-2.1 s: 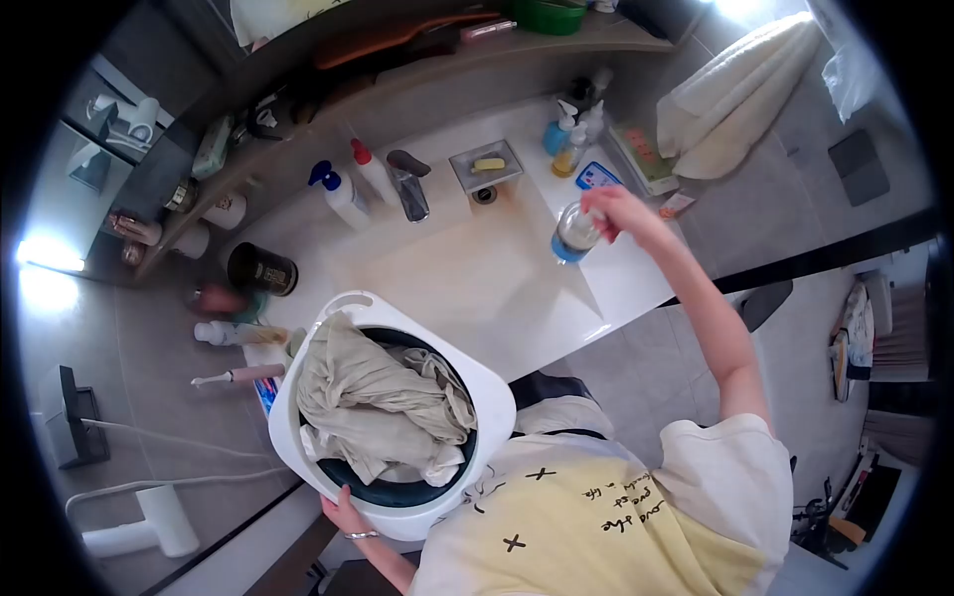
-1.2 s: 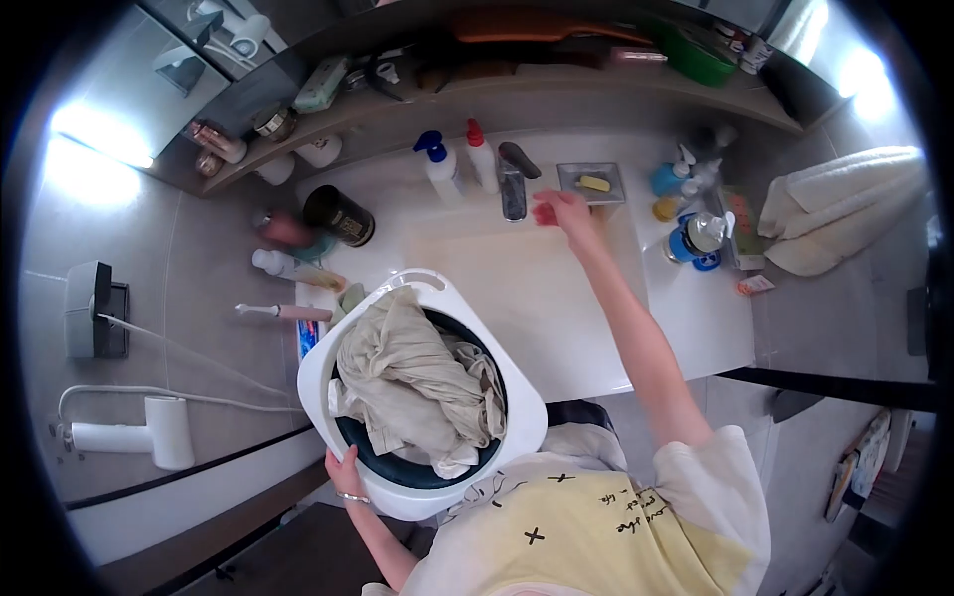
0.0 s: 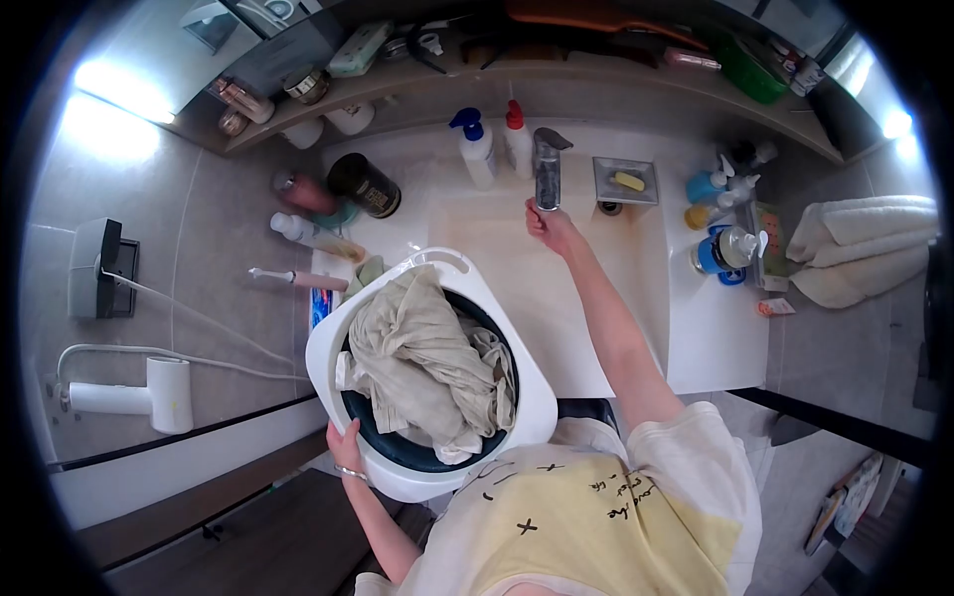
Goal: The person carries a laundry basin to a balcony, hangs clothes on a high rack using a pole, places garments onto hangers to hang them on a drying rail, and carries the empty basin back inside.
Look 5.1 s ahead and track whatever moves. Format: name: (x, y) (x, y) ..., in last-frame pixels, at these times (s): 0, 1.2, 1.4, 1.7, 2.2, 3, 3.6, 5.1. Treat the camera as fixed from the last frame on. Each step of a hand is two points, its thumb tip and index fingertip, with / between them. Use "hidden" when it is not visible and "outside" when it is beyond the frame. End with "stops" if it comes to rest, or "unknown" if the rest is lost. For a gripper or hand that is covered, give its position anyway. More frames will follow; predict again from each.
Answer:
white laundry basin with wet clothes: (429, 375) (428, 376) (430, 374) (443, 389) (646, 391) (690, 390) (689, 387) hidden
left hand: (356, 421)/(346, 409) (355, 421)/(346, 408) (355, 420)/(344, 408) (360, 425)/(349, 408) (561, 389)/(549, 372) (621, 367)/(615, 346) (622, 367)/(617, 345) unknown
right hand: (531, 199)/(529, 208) (582, 204)/(571, 186) (546, 285)/(546, 275) (514, 348)/(527, 333) (735, 397)/(743, 394) (792, 430)/(800, 424) (770, 475)/(773, 463) unknown

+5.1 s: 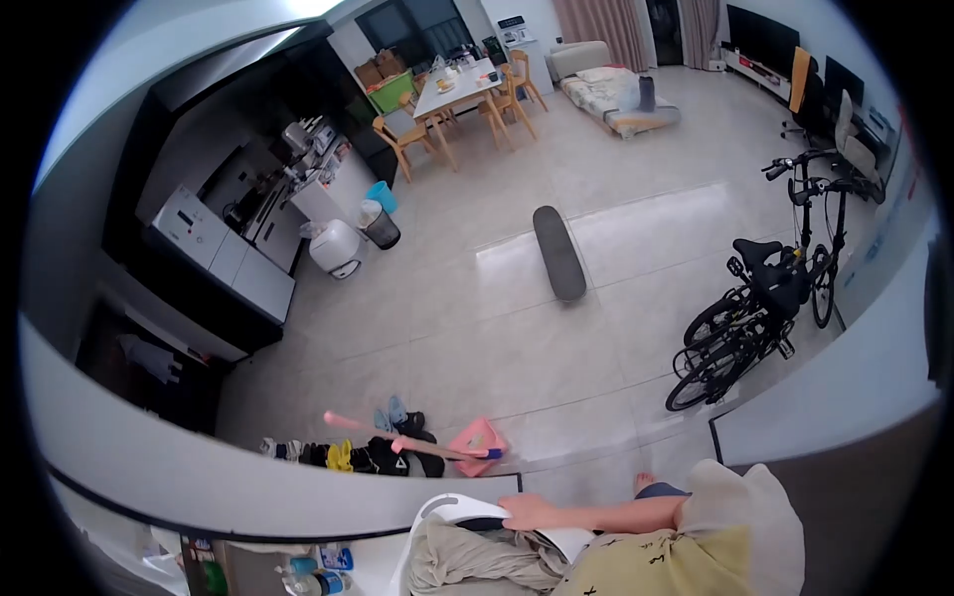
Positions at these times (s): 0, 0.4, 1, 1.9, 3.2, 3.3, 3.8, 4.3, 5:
white laundry basin with wet clothes: hidden (546, 384) (635, 145) (701, 76) (720, 44) (715, 41) (691, 27) (683, 23) (673, 19)

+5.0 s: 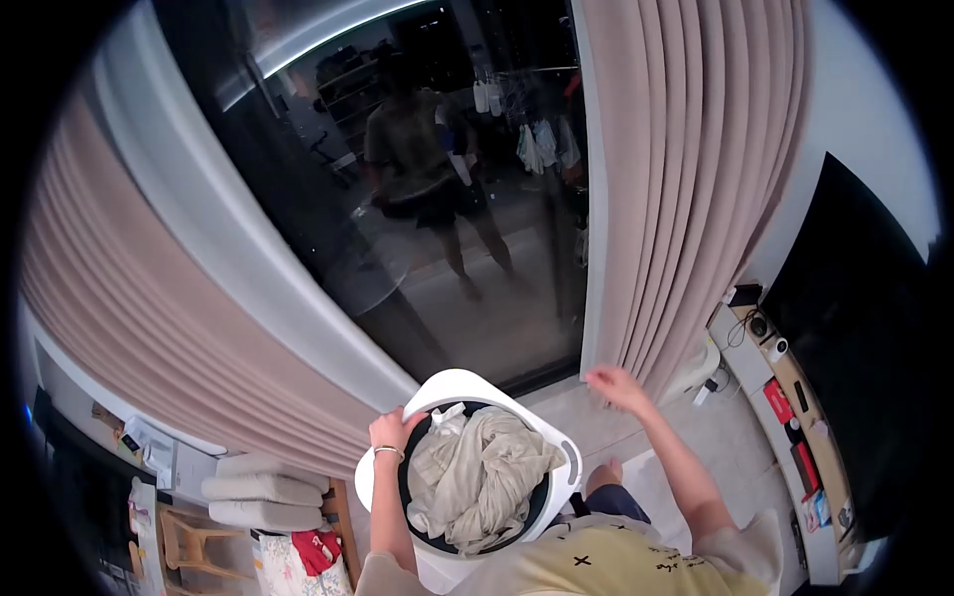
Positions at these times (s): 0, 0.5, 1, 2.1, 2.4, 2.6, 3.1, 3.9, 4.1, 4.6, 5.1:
white laundry basin with wet clothes: (468, 477) (522, 376) (522, 382) (519, 385) (521, 383) (518, 390) (519, 394) (529, 399) (531, 396) (531, 385) (527, 387)
pink pleated curtain: (693, 186) (708, 171) (849, 244) (849, 220) (847, 216) (841, 213) (831, 213) hidden hidden hidden hidden
white sheer curtain: (595, 201) (613, 120) (703, 148) (704, 170) (726, 152) (728, 154) (735, 160) (657, 159) stops
black-framed sliding glass door: (425, 201) (425, 201) (425, 201) (425, 201) (425, 201) (425, 201) (425, 201) (509, 209) (495, 217) (482, 197) (444, 200)
left hand: (425, 415)/(401, 419) (466, 329)/(443, 342) (468, 347)/(449, 362) (462, 371)/(443, 384) (464, 371)/(445, 387) (459, 376)/(441, 391) (463, 371)/(447, 387) (466, 385)/(453, 405) (469, 385)/(457, 405) stops
right hand: (586, 376)/(589, 378) (613, 184)/(614, 171) (717, 189)/(720, 182) (732, 153)/(738, 145) (715, 140)/(722, 131) (714, 129)/(721, 122) (709, 133)/(716, 126) (639, 220)/(647, 211) (637, 223)/(644, 213) (611, 238)/(617, 221) (574, 256)/(572, 235)

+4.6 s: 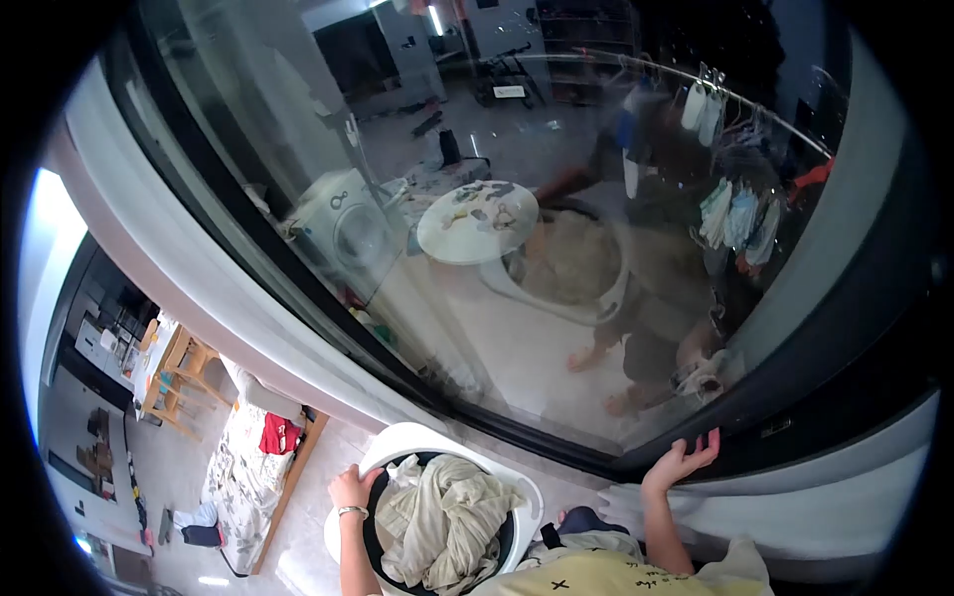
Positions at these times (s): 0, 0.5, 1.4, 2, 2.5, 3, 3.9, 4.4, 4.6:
white laundry basin with wet clothes: (438, 520) (434, 519) (456, 517) (480, 420) (506, 281) (448, 189) (445, 189) (442, 202) (443, 202)
black-framed sliding glass door: (559, 246) (481, 231) (282, 261) (232, 319) (232, 319) (232, 319) (232, 319) hidden hidden
left hand: (382, 470)/(358, 480) (380, 477)/(361, 485) (380, 494)/(362, 506) (401, 414)/(376, 431) (488, 284)/(465, 290) (444, 228)/(428, 237) (426, 216)/(416, 224) (427, 226)/(417, 232) (426, 227)/(418, 227)
right hand: (683, 445)/(713, 429) (609, 438)/(633, 409) (441, 325)/(427, 328) (460, 309)/(461, 311) (615, 333)/(605, 354) (528, 265)/(529, 275) (479, 227)/(486, 232) (467, 236)/(477, 240) (470, 237)/(480, 238)

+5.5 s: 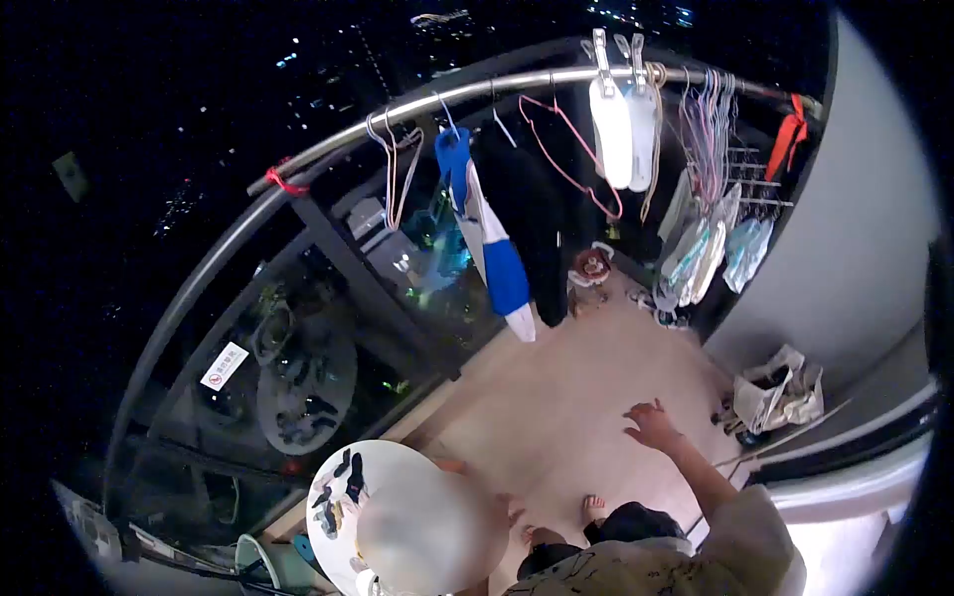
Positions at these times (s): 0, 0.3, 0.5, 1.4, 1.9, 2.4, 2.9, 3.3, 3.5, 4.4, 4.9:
metal clothes pole with forked tip: hidden hidden (860, 374) (869, 372) (856, 359) (665, 225) (592, 243) (603, 286) (607, 293) hidden hidden
black garment on a hanger: (529, 223) (529, 223) (529, 223) (529, 223) (529, 223) (518, 214) (458, 253) (491, 301) (515, 327) hidden hidden
left hand: (520, 507)/(512, 495) (517, 330)/(512, 317) (548, 313)/(551, 305) (730, 341)/(721, 336) (596, 182)/(565, 183) (503, 162)/(489, 173) (445, 221)/(424, 267) (824, 572)/outside unknown
right hand: (626, 432)/(626, 416) (632, 378)/(629, 364) (679, 396)/(685, 387) (871, 378)/(872, 387) (804, 396)/(809, 394) (691, 374)/(691, 362) (657, 366)/(658, 370) (658, 370)/(667, 381) (659, 374)/(665, 381) unknown

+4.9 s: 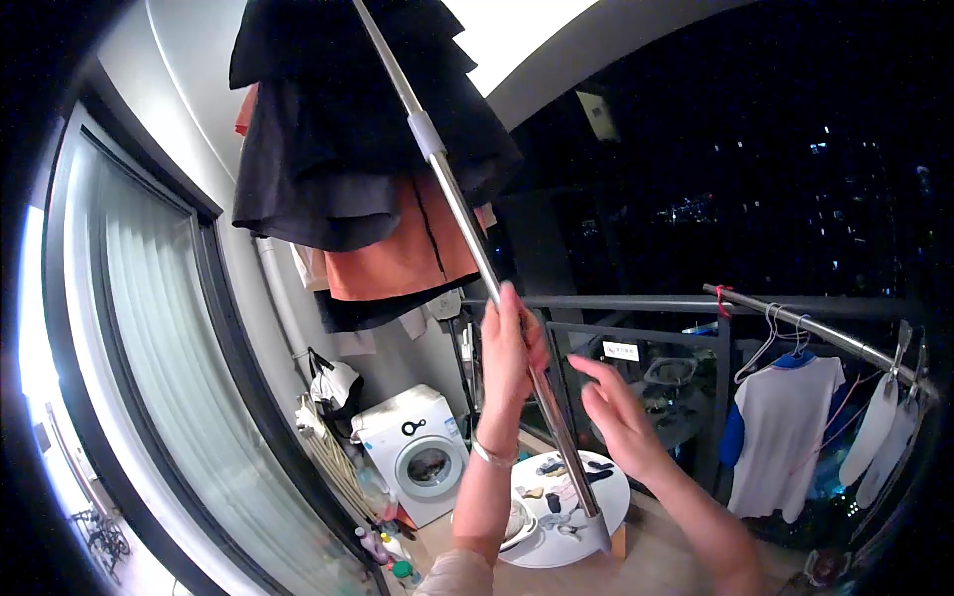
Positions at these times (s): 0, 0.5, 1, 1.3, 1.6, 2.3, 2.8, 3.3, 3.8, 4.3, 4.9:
metal clothes pole with forked tip: (484, 268) (518, 296) (756, 325) (792, 398) (792, 478) (743, 478) (705, 476) (698, 472) (684, 464) (679, 357) (574, 265)
white and blue T-shirt on a hanger: (781, 432) (781, 432) (781, 432) (802, 421) (801, 418) (723, 398) (674, 400) (654, 393) (631, 391) (614, 313) (443, 126)
left hand: (505, 291)/(522, 315) (551, 355)/(561, 373) (708, 546)/(713, 534) (777, 408)/(770, 387) (769, 374)/(763, 374) (671, 333)/(668, 337) (619, 314)/(616, 317) (593, 310)/(595, 305) (565, 311)/(567, 307) (547, 268)/(511, 232) (632, 507)/(633, 468)
right hand: (586, 393)/(579, 363) (633, 426)/(628, 401) (728, 538)/(730, 545) outside outside outside outside outside outside outside (582, 290)/(578, 323)

